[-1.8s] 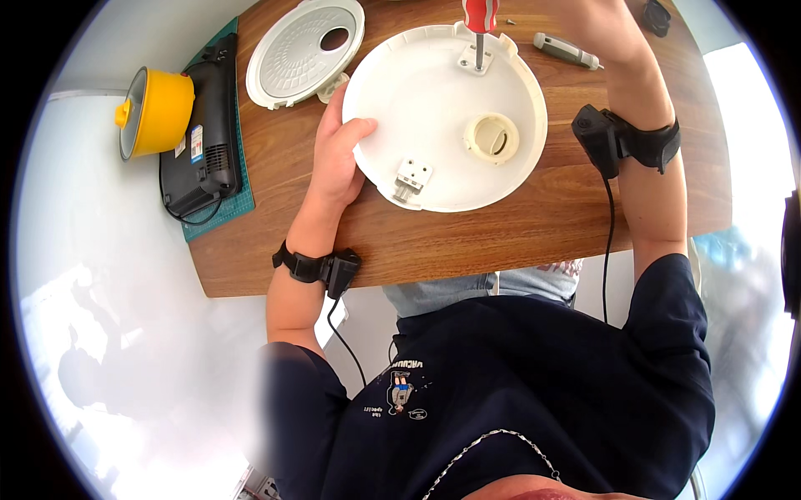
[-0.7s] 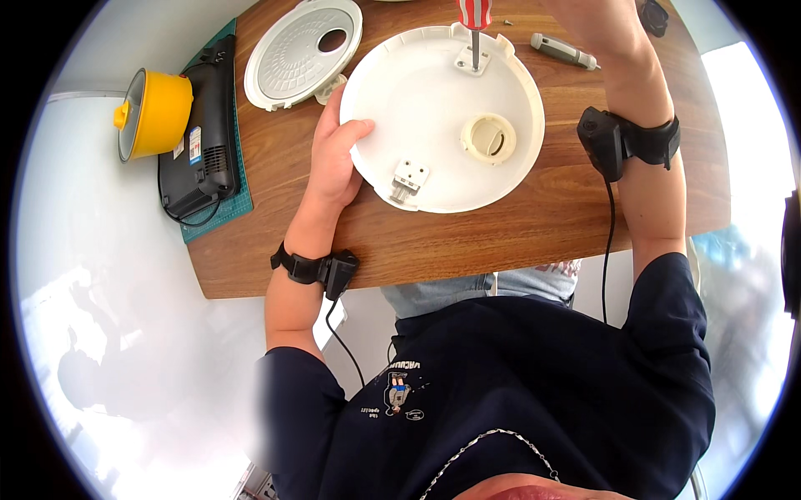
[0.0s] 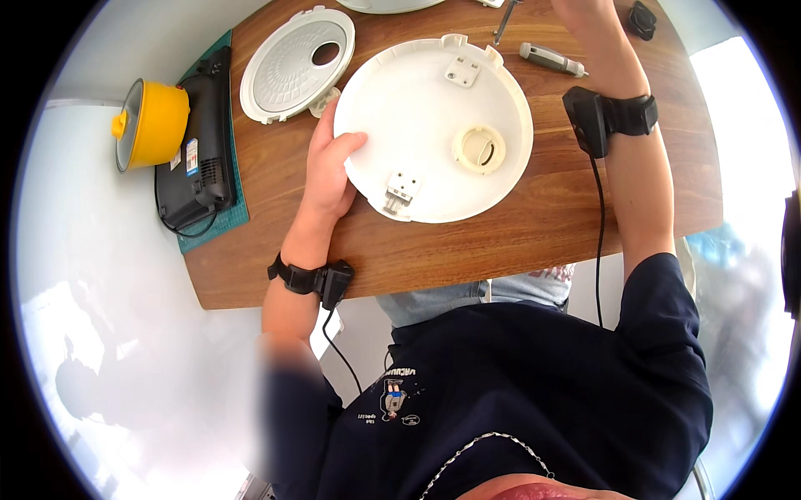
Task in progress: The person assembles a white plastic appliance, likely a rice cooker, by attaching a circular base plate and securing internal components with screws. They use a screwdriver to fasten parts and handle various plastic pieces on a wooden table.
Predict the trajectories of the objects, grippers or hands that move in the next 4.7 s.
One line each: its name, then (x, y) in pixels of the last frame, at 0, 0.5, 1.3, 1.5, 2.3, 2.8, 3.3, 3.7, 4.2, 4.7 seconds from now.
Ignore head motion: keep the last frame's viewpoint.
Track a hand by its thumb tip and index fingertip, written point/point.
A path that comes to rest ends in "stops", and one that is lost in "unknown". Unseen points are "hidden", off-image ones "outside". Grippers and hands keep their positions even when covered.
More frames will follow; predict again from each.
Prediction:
stars-and-stripes screwdriver: (508, 12) (515, 13) outside outside outside outside outside (462, 9) (454, 14) (458, 30)
small metal screw: (496, 44) (501, 36) (479, 25) (468, 15) (481, 22) (490, 26) stops
left hand: (362, 134)/(360, 94) (360, 135)/(357, 94) (343, 104)/(331, 63) (414, 39)/(410, 19) (467, 29)/(465, 24) (439, 29)/(439, 20) (340, 90)/(331, 61) (356, 97)/(345, 63) (368, 123)/(371, 74) (370, 126)/(375, 71)

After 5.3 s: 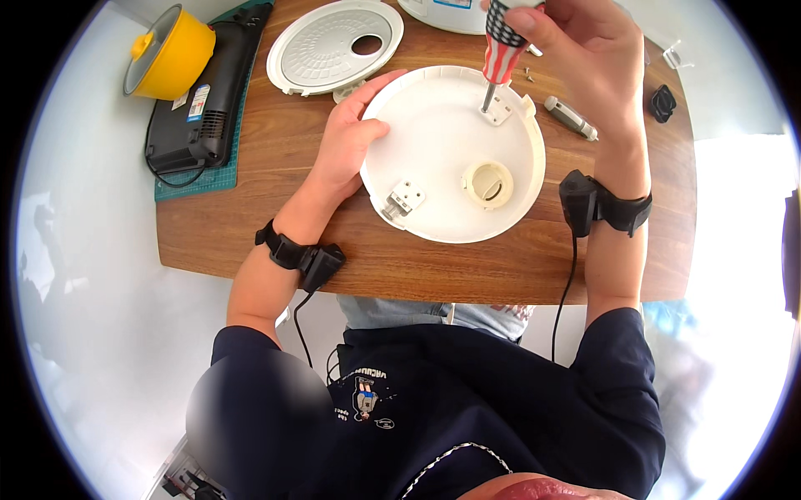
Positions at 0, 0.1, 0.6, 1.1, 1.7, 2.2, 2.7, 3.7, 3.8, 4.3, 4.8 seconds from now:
stars-and-stripes screwdriver: (501, 57) (502, 60) (516, 61) (510, 62) (513, 58) (508, 67) (513, 70) (513, 62) (509, 57) stops
right hand: (501, 21)/outside (504, 24)/outside (518, 42)/outside (512, 36)/outside (541, 11)/outside (531, 38)/outside (556, 37)/outside (566, 1)/outside outside (532, 10)/outside (522, 27)/outside

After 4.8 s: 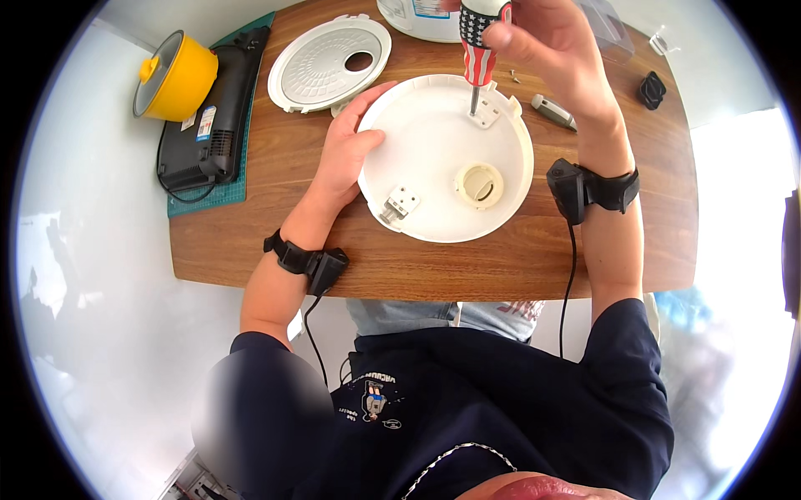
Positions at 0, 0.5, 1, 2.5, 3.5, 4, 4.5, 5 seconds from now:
stars-and-stripes screwdriver: (478, 60) (483, 60) (492, 55) (560, 102) (683, 94) (706, 116) (701, 111) (642, 87)
small metal screw: (473, 115) (471, 116) (472, 116) (478, 108) hidden hidden (519, 68) (519, 68)
left hand: (383, 136)/(398, 89) (384, 135)/(397, 89) (386, 133)/(398, 88) (458, 122)/(470, 100) (512, 71)/(508, 66) (500, 61)/(500, 58) (471, 51)/(472, 40) (386, 112)/(374, 75)
right hand: (486, 31)/outside (505, 10)/outside outside (581, 23)/(516, 39) unknown

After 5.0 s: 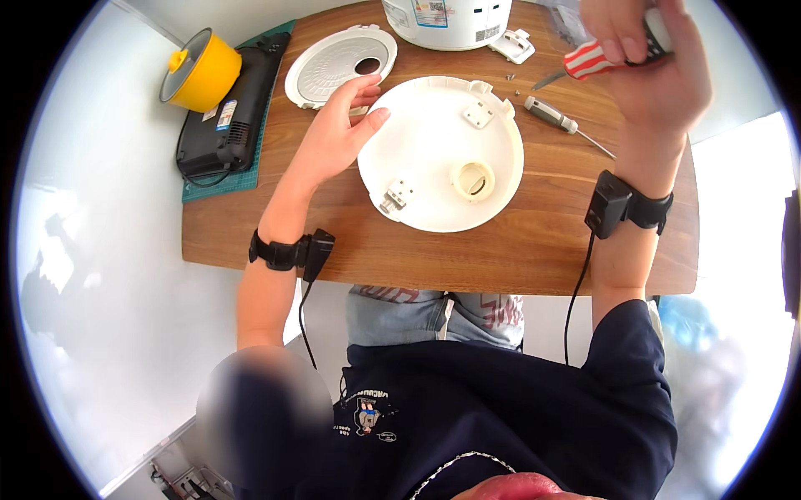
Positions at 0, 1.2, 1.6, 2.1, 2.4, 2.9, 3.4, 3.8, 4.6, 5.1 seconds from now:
stars-and-stripes screwdriver: (592, 57) (546, 154) (552, 163) (554, 160) (554, 160) (554, 160) (554, 160) (554, 160) (622, 175) (587, 229)
round white rice cooker lid: (441, 154) (442, 154) (444, 153) (433, 93) (426, 109) (428, 112) (423, 122) stops
left hand: (387, 111)/(379, 79) (385, 148)/(416, 137) (397, 160)/(404, 152) (386, 139)/(391, 103) (384, 124)/(401, 103) (387, 124)/(400, 109) (381, 126)/(394, 102) (378, 122)/(395, 104) stops
right hand: (693, 6)/outside (540, 156)/(531, 121) (545, 160)/(538, 110) (498, 149)/(511, 105) (422, 146)/(418, 92) (437, 144)/(430, 96) (427, 145)/(418, 97) (635, 332)/(694, 343) (625, 144)/(634, 124) (594, 245)/(554, 205)

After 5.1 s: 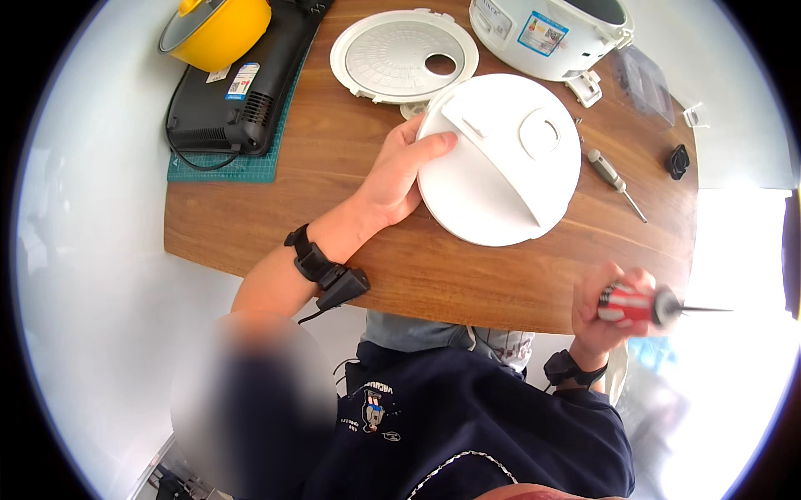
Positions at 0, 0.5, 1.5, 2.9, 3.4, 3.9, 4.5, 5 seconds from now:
stars-and-stripes screwdriver: (641, 306) (659, 399) (700, 370) (703, 341) (577, 166) (572, 155) (560, 178) (561, 182)
round white rice cooker lid: (498, 159) (498, 164) (494, 163) (499, 166) (496, 165) (505, 132) (510, 139) (512, 139)
curved white lid handle: (498, 159) (502, 152) (505, 151) (498, 157) (499, 168) (523, 169) (521, 179) (519, 182)
left hand: (453, 136)/(468, 117) (458, 136)/(471, 119) (461, 140)/(471, 117) (452, 137)/(465, 121) (451, 142)/(464, 122) (471, 161)/(480, 119) (470, 174)/(478, 118) (471, 173)/(474, 125)
right hand: (647, 324)/(621, 282) (634, 387)/(652, 351) (637, 433)/(689, 324) (699, 331)/(669, 329) (553, 182)/(565, 176) (516, 168)/(545, 160) (515, 189)/(525, 167) (512, 192)/(524, 165)

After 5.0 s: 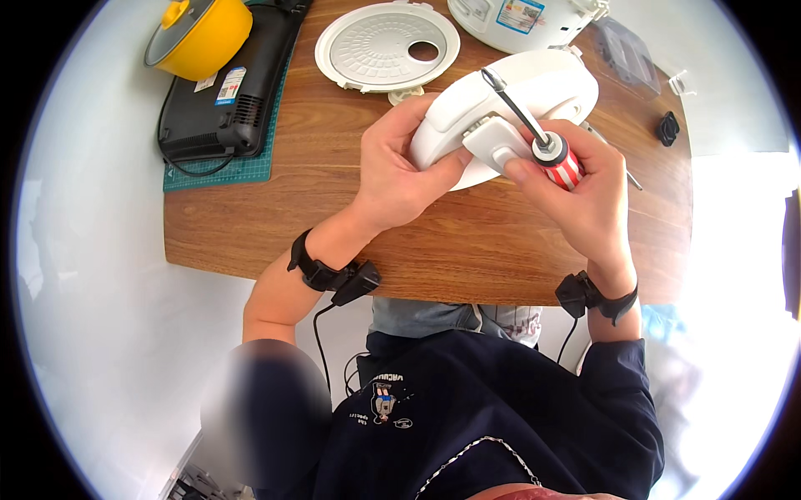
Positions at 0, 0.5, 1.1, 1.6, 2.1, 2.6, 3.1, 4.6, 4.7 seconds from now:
stars-and-stripes screwdriver: (553, 154) (551, 149) (562, 137) (558, 134) (604, 152) (605, 184) (594, 178) (563, 126) (562, 124)
round white rice cooker lid: (503, 116) (494, 112) (493, 119) (485, 127) (484, 129) (483, 107) (490, 109) (476, 118) (476, 116)
curved white lid handle: (513, 156) (498, 122) (491, 122) (497, 118) (548, 132) (533, 141) (520, 131) (495, 102) (493, 100)
left hand: (467, 152)/(465, 106) (452, 118)/(448, 79) (449, 108)/(450, 81) (461, 123)/(443, 78) (454, 124)/(444, 82) (457, 128)/(433, 59) (471, 140)/(436, 56) (455, 116)/(432, 53) (455, 112)/(435, 53)
right hand: (508, 166)/(516, 140) (524, 163)/(529, 131) (532, 155)/(527, 133) (526, 157)/(531, 143) (572, 173)/(567, 158) (560, 204)/(561, 176) (547, 193)/(557, 173) (525, 147)/(528, 125) (523, 145)/(527, 122)

